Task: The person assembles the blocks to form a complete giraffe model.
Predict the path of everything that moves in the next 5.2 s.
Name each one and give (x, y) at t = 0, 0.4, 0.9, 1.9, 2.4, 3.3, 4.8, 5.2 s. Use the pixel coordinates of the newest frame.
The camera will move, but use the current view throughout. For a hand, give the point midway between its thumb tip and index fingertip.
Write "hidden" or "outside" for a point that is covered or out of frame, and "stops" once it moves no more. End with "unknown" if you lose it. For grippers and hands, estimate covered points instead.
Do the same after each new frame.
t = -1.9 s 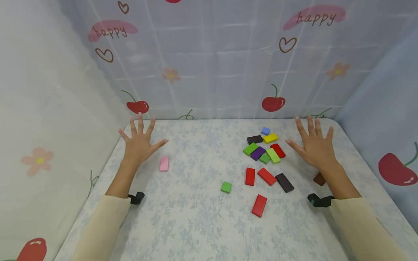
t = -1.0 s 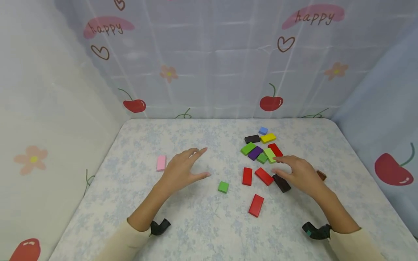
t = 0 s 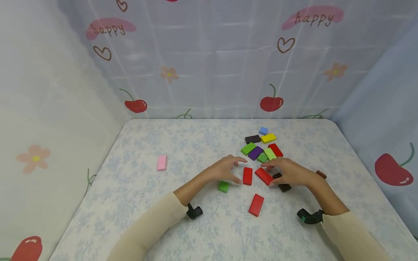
red rectangular block: (248, 176) (247, 176) (243, 173) (201, 175) (199, 178) (200, 179) (199, 185) (200, 185)
red rectangular block: (264, 176) (264, 176) (260, 175) (217, 173) (211, 177) (208, 176) (202, 176) (202, 176)
left hand: (246, 172) (248, 177) (245, 174) (202, 176) (200, 179) stops
right hand: (266, 177) (265, 177) (264, 175) (219, 175) (213, 178) (212, 178) (209, 182) (209, 183)

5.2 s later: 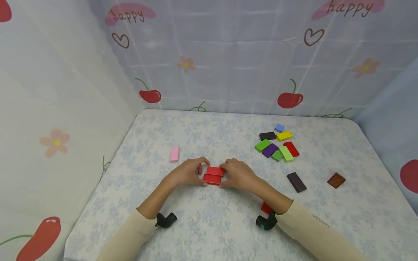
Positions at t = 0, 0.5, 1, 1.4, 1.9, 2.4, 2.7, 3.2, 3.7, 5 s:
red rectangular block: (266, 208) (266, 208) (266, 208) (266, 208) (265, 200) (248, 169) (241, 169) (234, 171) stops
right hand: (222, 178) (225, 172) (260, 171) (274, 200) (271, 199) (255, 173) (246, 171) (240, 171) (236, 173) (296, 174)

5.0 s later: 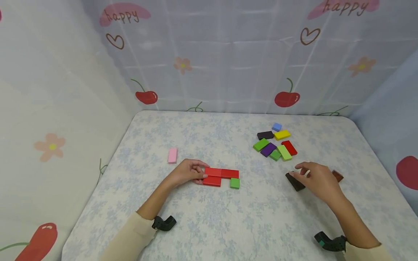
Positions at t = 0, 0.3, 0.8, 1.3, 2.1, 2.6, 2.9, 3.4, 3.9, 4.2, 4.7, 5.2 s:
black rectangular block: (295, 181) (295, 180) (280, 178) (256, 180) (246, 185) (243, 188) (242, 186) (239, 185) (238, 186) (236, 184) (234, 182) (232, 181)
right hand: (294, 173) (298, 184) (284, 183) (261, 185) (251, 189) (248, 193) (246, 190) (243, 189) (242, 190) (240, 187) (239, 179) (237, 179)

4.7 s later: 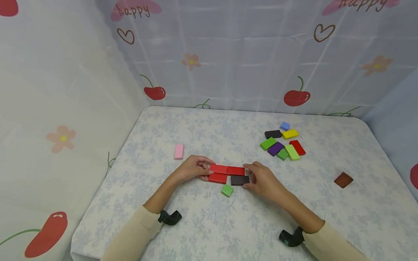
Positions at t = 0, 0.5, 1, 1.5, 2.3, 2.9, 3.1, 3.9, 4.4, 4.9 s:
lime green rectangular block: (292, 152) (292, 152) (292, 152) (292, 152) (292, 152) (292, 152) (292, 152) (266, 171) (230, 188) (213, 195)
right hand: (245, 177) (243, 178) (242, 178) (241, 178) (274, 154) (295, 153) (293, 154) (269, 173) (234, 191) (216, 198)

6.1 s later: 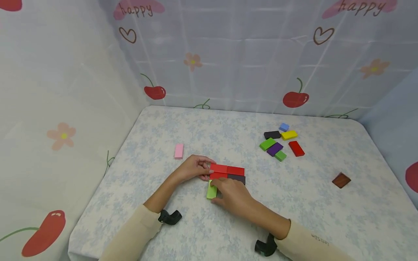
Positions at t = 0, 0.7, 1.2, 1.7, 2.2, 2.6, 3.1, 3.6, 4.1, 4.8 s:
red rectangular block: (297, 149) (297, 149) (297, 149) (297, 149) (298, 152) (286, 164) (265, 191) (260, 195) (249, 197) (242, 195)
right hand: (213, 195) (253, 156) (303, 144) (299, 148) (300, 153) (288, 166) (267, 193) (260, 198) (252, 203) (245, 203)

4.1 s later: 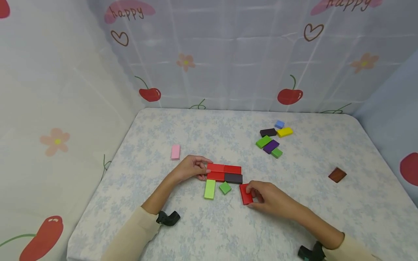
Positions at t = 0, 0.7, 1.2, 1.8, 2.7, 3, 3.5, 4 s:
small green square block: (225, 188) (225, 188) (225, 188) (225, 187) (232, 190) (240, 200) (242, 211) (242, 211)
right hand: (250, 201) (243, 201) (240, 196) (227, 190) (233, 193) (242, 204) (244, 214) (244, 216)

